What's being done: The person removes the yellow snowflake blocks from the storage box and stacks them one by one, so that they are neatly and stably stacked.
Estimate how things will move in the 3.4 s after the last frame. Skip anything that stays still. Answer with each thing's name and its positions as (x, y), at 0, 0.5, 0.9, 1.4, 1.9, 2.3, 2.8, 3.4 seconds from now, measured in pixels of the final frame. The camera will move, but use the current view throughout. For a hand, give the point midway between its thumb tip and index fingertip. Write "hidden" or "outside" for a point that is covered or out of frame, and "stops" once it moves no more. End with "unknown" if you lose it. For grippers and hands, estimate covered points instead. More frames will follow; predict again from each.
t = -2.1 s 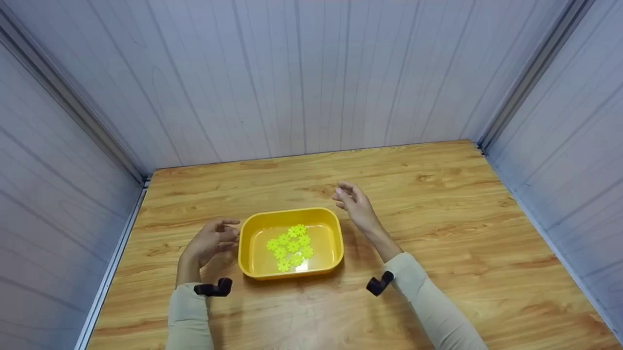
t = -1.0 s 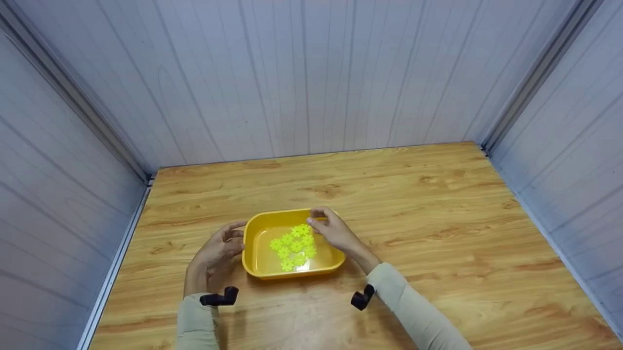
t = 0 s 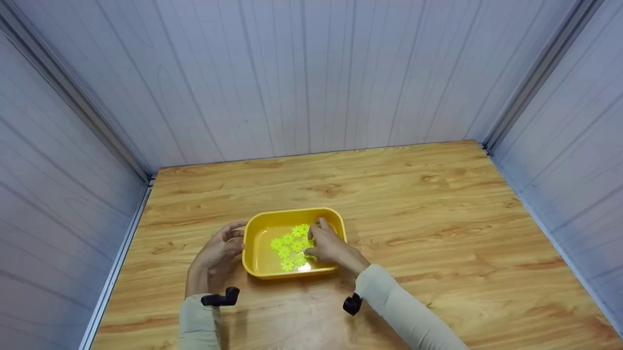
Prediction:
yellow snowflake block: (310, 251) (310, 249) (309, 249) (307, 245) (306, 235) (307, 225) (319, 214) (342, 205)
right hand: (304, 244) (309, 247) (308, 244) (303, 242) (304, 230) (308, 222) (321, 209) (344, 201)

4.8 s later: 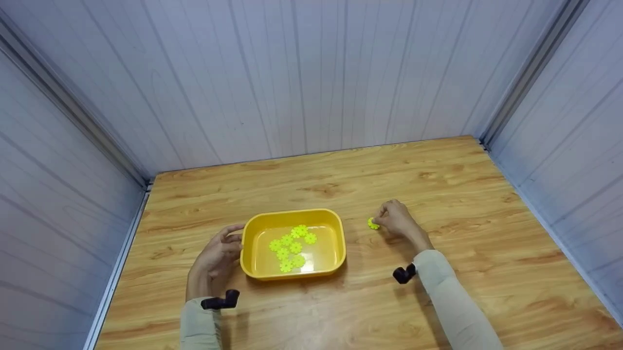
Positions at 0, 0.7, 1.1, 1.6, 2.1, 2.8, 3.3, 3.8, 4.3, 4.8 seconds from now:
right hand: (373, 219) (377, 221) (376, 220) (370, 211) (345, 205) (315, 220) (308, 230) (308, 236) stops

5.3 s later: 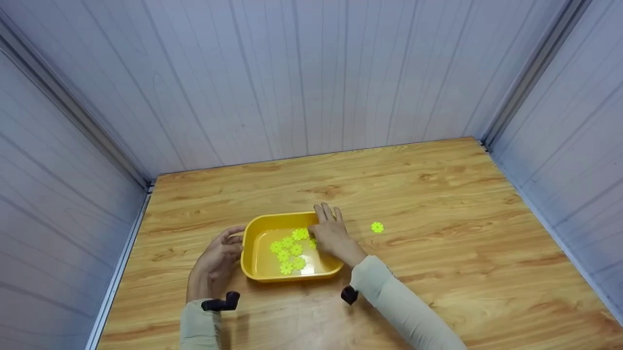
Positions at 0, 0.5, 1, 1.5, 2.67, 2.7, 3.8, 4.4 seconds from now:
yellow snowflake block: (312, 244) (314, 245) (312, 240) (312, 231) (346, 208) (348, 208) (375, 224) (378, 226)
right hand: (313, 237) (311, 239) (309, 235) (313, 226) (349, 204) (350, 203) (375, 220) (379, 220)

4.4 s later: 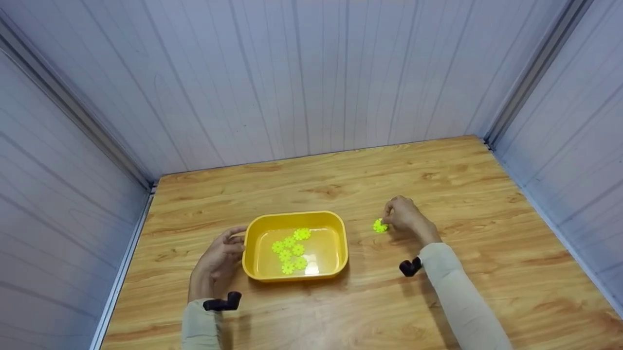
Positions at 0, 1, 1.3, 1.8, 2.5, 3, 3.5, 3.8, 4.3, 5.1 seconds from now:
right hand: (381, 220) (379, 219) (378, 219) (377, 217) (360, 210) (337, 211) (322, 218) (313, 222) (305, 227) (301, 231)

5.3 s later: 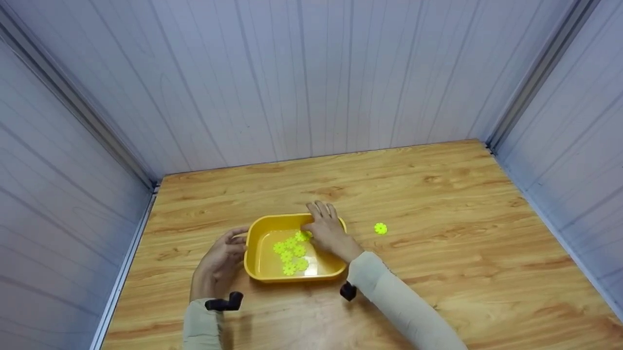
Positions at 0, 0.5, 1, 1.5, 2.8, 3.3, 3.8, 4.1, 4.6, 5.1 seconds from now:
yellow snowflake block: (306, 235) (308, 236) (309, 236) (305, 236) (333, 214) (345, 211) (358, 210) (367, 216) (377, 225) (380, 227)
right hand: (303, 234) (308, 232) (305, 234) (304, 231) (333, 209) (345, 206) (358, 205) (367, 210) (377, 220) (381, 221)

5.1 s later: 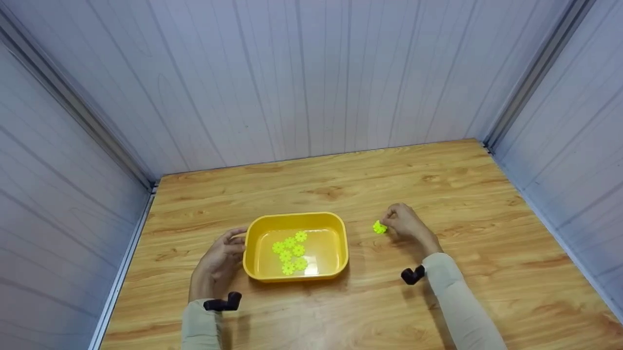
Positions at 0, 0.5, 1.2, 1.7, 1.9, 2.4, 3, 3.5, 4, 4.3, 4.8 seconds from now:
right hand: (380, 220) (378, 220) (379, 221) (377, 218) (374, 216) (359, 211) (335, 215) (318, 225) (307, 239) (302, 248) (300, 257)

